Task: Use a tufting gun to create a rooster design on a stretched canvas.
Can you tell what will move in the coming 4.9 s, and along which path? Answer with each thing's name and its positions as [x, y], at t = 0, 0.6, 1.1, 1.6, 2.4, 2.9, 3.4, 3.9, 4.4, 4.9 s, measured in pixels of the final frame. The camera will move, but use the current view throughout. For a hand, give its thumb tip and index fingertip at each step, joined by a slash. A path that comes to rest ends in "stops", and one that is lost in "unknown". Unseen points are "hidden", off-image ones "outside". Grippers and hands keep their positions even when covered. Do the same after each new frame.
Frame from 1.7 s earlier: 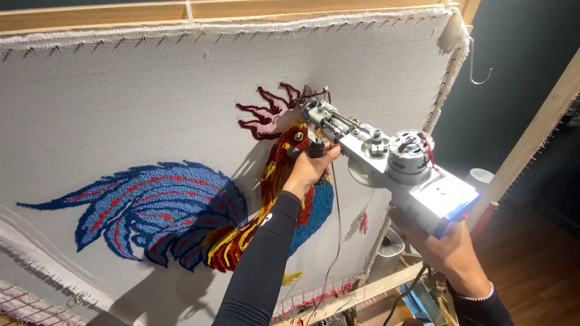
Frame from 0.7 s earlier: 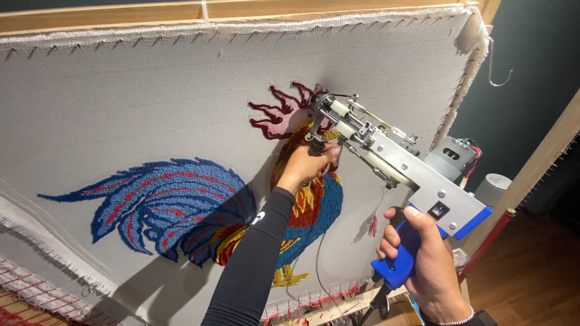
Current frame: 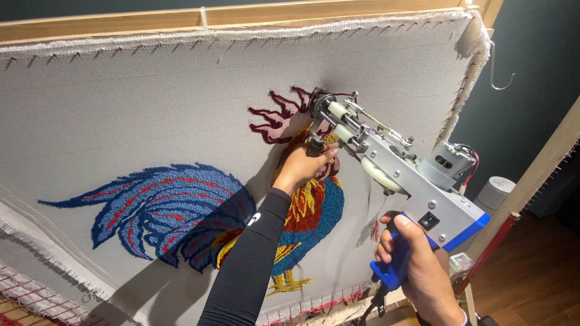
silver and blue tufting gun: [412, 181] [401, 178] [396, 174] [396, 170] [465, 178] [450, 188] [442, 185] [428, 179] [409, 181] [409, 181]
left hand: [334, 151]/[336, 147] [335, 146]/[335, 143] [333, 140]/[335, 137] [334, 138]/[335, 135] [375, 161]/[377, 159] [367, 178]/[368, 179] [360, 181]/[360, 183] [356, 166]/[353, 169] [330, 164]/[333, 162] [327, 162]/[332, 156]
right hand: [401, 218]/[384, 222] [387, 220]/[390, 230] [387, 225]/[389, 212] [393, 221]/[399, 201] [486, 242]/[453, 219] [470, 236]/[443, 222] [463, 231]/[441, 216] [440, 222]/[424, 221] [412, 217]/[386, 221] [404, 219]/[385, 225]

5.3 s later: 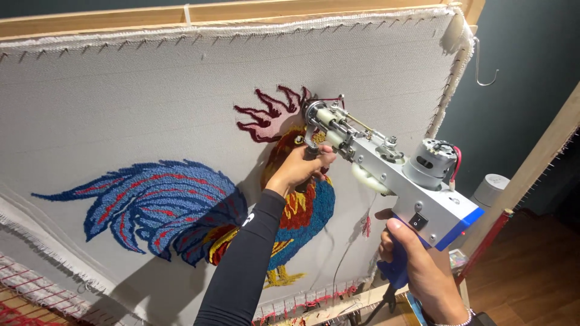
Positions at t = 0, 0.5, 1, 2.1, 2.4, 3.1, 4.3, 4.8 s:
silver and blue tufting gun: [401, 181] [430, 195] [450, 196] [446, 196] [438, 192] [429, 186] [405, 176] [405, 178]
left hand: [332, 157]/[331, 153] [354, 170]/[358, 169] [325, 124]/[315, 118] [354, 174]/[347, 154] [356, 171]/[358, 171] [354, 175]/[352, 173] [338, 153]/[336, 152] [333, 151]/[331, 152]
right hand: [393, 220]/[386, 223] [432, 246]/[419, 237] [454, 247]/[428, 233] [455, 249]/[424, 237] [450, 237]/[420, 231] [442, 230]/[415, 227] [403, 211]/[383, 217] [403, 214]/[380, 219]

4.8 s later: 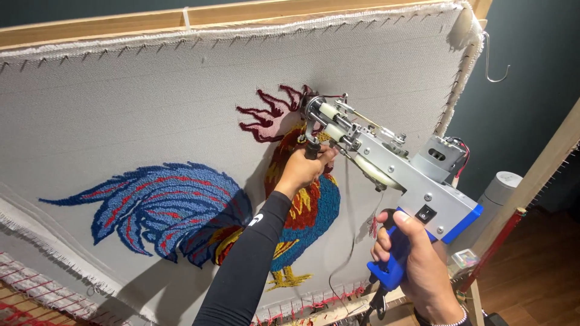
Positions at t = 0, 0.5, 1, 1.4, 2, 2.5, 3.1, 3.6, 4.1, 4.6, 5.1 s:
silver and blue tufting gun: [405, 177] [402, 180] [463, 199] [459, 200] [454, 196] [449, 192] [408, 171] [402, 173] [413, 175] [406, 175] [395, 170]
left hand: [334, 151]/[332, 152] [339, 156]/[341, 147] [367, 176]/[372, 176] [367, 179]/[372, 179] [362, 182]/[365, 184] [360, 182]/[361, 184] [351, 151]/[349, 154] [350, 148]/[348, 151] [350, 150]/[344, 148] [344, 144]/[344, 142] [339, 138]/[341, 150]
right hand: [401, 214]/[379, 219] [395, 224]/[396, 225] [472, 257]/[445, 235] [467, 252]/[436, 238] [464, 243]/[433, 234] [459, 238]/[430, 232] [415, 217]/[413, 210] [409, 223]/[410, 208] [412, 217]/[402, 218] [403, 220]/[403, 226] [396, 221]/[398, 212]

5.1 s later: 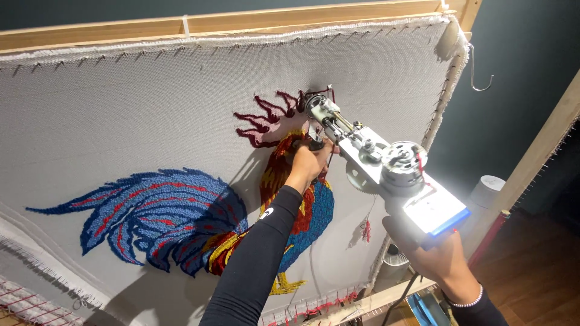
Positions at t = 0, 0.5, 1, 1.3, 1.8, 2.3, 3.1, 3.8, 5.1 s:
silver and blue tufting gun: [388, 174] [384, 173] [384, 171] [385, 169] [406, 166] [463, 178] [467, 189] [461, 203] [443, 198]
left hand: [333, 143]/[335, 155] [330, 140]/[335, 154] [330, 139]/[332, 152] [330, 133]/[333, 148] [330, 145]/[339, 138] [365, 159]/[371, 160] [320, 121]/[313, 118] [309, 112]/[303, 111] [362, 180]/[358, 170]
right hand: [391, 223]/[393, 214] [387, 225]/[394, 207] [391, 225]/[394, 211] [388, 220]/[396, 213] [411, 222]/[418, 196] [486, 230]/[447, 209] [488, 241]/[451, 223] [483, 252]/[450, 232] [461, 244]/[427, 230]

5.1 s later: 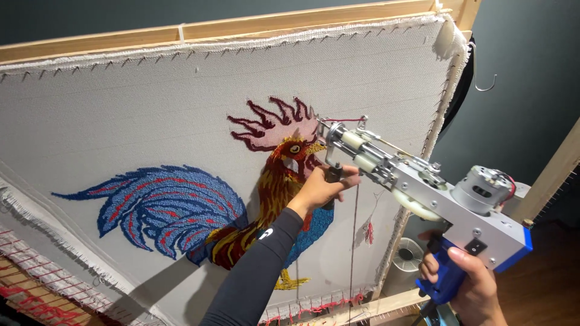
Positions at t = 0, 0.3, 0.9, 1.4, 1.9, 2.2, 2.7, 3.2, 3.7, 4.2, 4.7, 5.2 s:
silver and blue tufting gun: [440, 203] [436, 195] [434, 192] [418, 187] [400, 188] [395, 188] [393, 187] [387, 182] [393, 178] [414, 179] [453, 193] [462, 200]
left hand: [355, 181]/[355, 171] [355, 176]/[355, 175] [354, 182]/[353, 184] [348, 167]/[350, 168] [332, 160]/[332, 160] [329, 158]/[331, 157] [329, 155]/[330, 155] [329, 152]/[332, 152] [328, 147]/[325, 157] [336, 159]/[344, 145] [370, 173]/[376, 174] [321, 134]/[311, 134]
right hand: [456, 252]/[424, 236] [450, 244]/[417, 232] [449, 239]/[417, 231] [426, 228]/[401, 225] [396, 223]/[374, 226] [386, 226]/[370, 229] [379, 225]/[378, 232] [373, 231]/[378, 239] [387, 223]/[386, 224] [414, 234]/[415, 218] [474, 253]/[443, 232] [471, 255]/[443, 233]

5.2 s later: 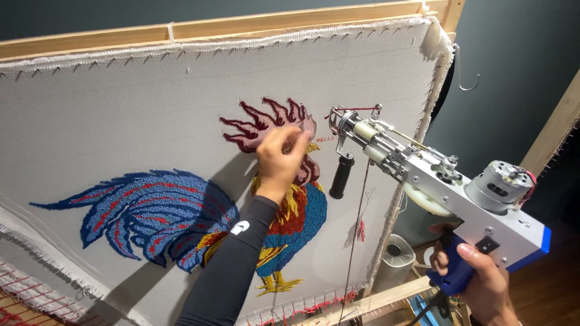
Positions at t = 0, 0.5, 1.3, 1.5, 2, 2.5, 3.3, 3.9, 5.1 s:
silver and blue tufting gun: [453, 197] [449, 205] [444, 208] [444, 208] [442, 206] [435, 204] [429, 197] [404, 186] [380, 187]
left hand: [313, 136]/[303, 136] [303, 125]/[300, 123] [321, 128]/[310, 119] [314, 123]/[311, 117] [319, 150]/[310, 150] [354, 183]/[352, 171] [350, 188]/[347, 188] [338, 172]/[338, 174] [326, 164]/[329, 160]
right hand: [464, 251]/[436, 230] [462, 256]/[431, 240] [458, 259]/[431, 242] [458, 259]/[431, 243] [456, 257]/[431, 240] [452, 255]/[419, 241] [445, 245]/[414, 235] [411, 230]/[388, 228] [370, 239]/[375, 246]

